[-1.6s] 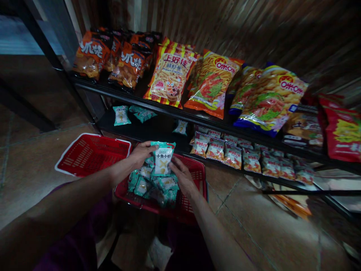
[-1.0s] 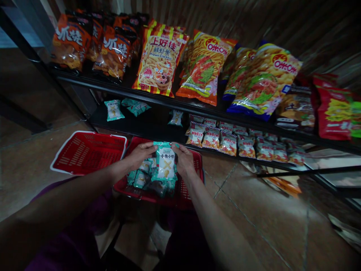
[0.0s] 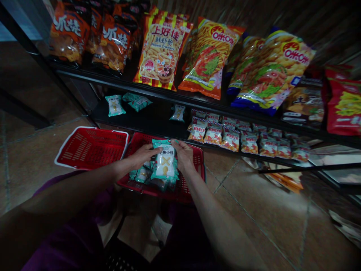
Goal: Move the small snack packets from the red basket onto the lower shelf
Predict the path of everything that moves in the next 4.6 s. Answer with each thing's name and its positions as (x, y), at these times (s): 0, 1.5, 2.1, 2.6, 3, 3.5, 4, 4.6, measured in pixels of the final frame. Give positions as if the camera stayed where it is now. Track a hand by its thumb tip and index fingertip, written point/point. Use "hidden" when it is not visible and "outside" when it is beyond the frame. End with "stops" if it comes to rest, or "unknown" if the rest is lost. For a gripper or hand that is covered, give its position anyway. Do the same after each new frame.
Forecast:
small teal and white snack packet: (165, 160) (161, 138) (156, 139) (154, 141) (157, 143) (157, 144) (159, 142) (159, 139)
left hand: (164, 148)/(164, 148) (157, 142)/(156, 136) (156, 141)/(153, 138) (155, 142)/(155, 139) (153, 143)/(157, 142) (153, 143)/(151, 142) (155, 140)/(154, 142) (154, 141)/(152, 138)
right hand: (171, 140)/(172, 141) (159, 153)/(162, 154) (155, 154)/(160, 154) (158, 151)/(163, 154) (163, 149)/(167, 151) (160, 151)/(163, 154) (158, 154)/(160, 155) (157, 157)/(157, 158)

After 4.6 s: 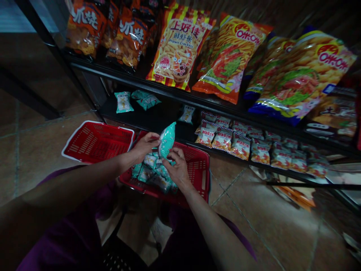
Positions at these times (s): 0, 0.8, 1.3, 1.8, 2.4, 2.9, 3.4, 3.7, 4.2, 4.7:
small teal and white snack packet: (167, 141) (163, 143) (161, 143) (159, 145) (165, 160) (169, 162) (171, 158) (171, 157) (165, 145) (166, 143)
left hand: (162, 142)/(160, 139) (161, 131)/(162, 136) (155, 130)/(155, 138) (154, 132)/(156, 136) (163, 143)/(165, 148) (167, 149)/(170, 153) (170, 155)/(171, 156) (169, 155)/(170, 158) (161, 146)/(163, 146) (162, 146)/(165, 145)
right hand: (164, 159)/(164, 160) (165, 163)/(161, 163) (163, 162)/(160, 164) (163, 158)/(164, 154) (181, 145)/(181, 150) (184, 144)/(185, 150) (188, 144)/(190, 150) (188, 144)/(190, 150) (180, 144)/(177, 148) (174, 149)/(174, 147)

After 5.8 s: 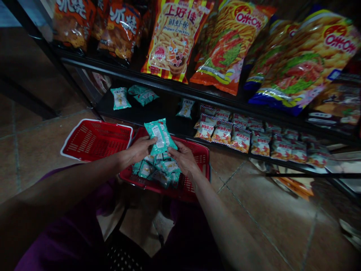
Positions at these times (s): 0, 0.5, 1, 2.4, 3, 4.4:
small teal and white snack packet: (160, 137) (160, 138) (158, 136) (167, 139) (161, 140) (174, 134)
left hand: (159, 139)/(162, 139) (162, 141)/(161, 138) (161, 139)/(160, 140) (160, 140)/(157, 141) (157, 134)/(153, 136) (170, 143)/(170, 134)
right hand: (167, 148)/(168, 141) (170, 152)/(173, 134) (168, 156)/(161, 140) (173, 150)/(177, 139) (167, 150)/(171, 143) (177, 147)/(178, 142)

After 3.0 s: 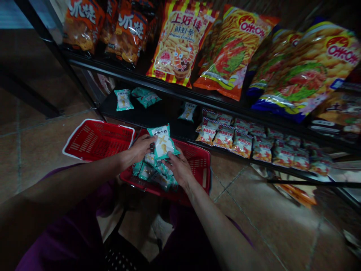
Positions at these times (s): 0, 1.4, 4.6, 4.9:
small teal and white snack packet: (163, 142) (178, 136) (189, 121) (187, 124)
left hand: (159, 137)/(156, 138) (172, 145)/(172, 136) (180, 129)/(179, 123) (174, 130)/(175, 126)
right hand: (169, 152)/(173, 146) (179, 150)/(180, 145) unknown

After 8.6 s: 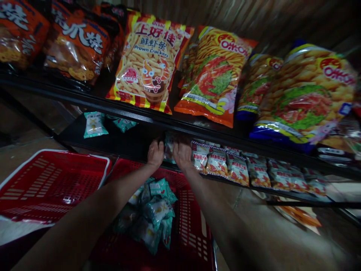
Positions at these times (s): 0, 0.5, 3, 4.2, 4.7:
small teal and white snack packet: (159, 210) hidden (152, 195) (148, 193) (142, 185)
left hand: (160, 143)/(160, 138) (143, 190)/(148, 182) (143, 196)/(143, 194) (142, 179)/(140, 176) (131, 170)/(126, 170)

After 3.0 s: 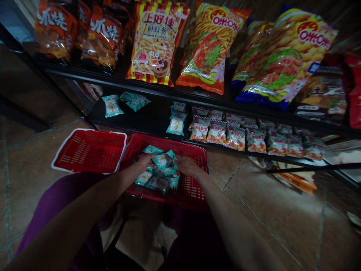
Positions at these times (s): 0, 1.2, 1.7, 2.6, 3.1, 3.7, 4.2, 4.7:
small teal and white snack packet: (164, 160) (159, 152) (154, 147) (153, 147) (156, 146) (157, 143) (152, 141) (156, 144)
left hand: (157, 157)/(156, 156) (156, 137)/(154, 138) (147, 133)/(144, 134) (146, 131)/(146, 134) (147, 131)/(146, 132) (154, 139)/(154, 139) (147, 135)/(147, 137) unknown
right hand: (174, 160)/(173, 158) (163, 151)/(173, 134) (157, 154)/(159, 144) (156, 156)/(157, 147) (159, 151)/(159, 147) (160, 148)/(160, 146) (158, 151)/(164, 153) (158, 150)/(164, 152)

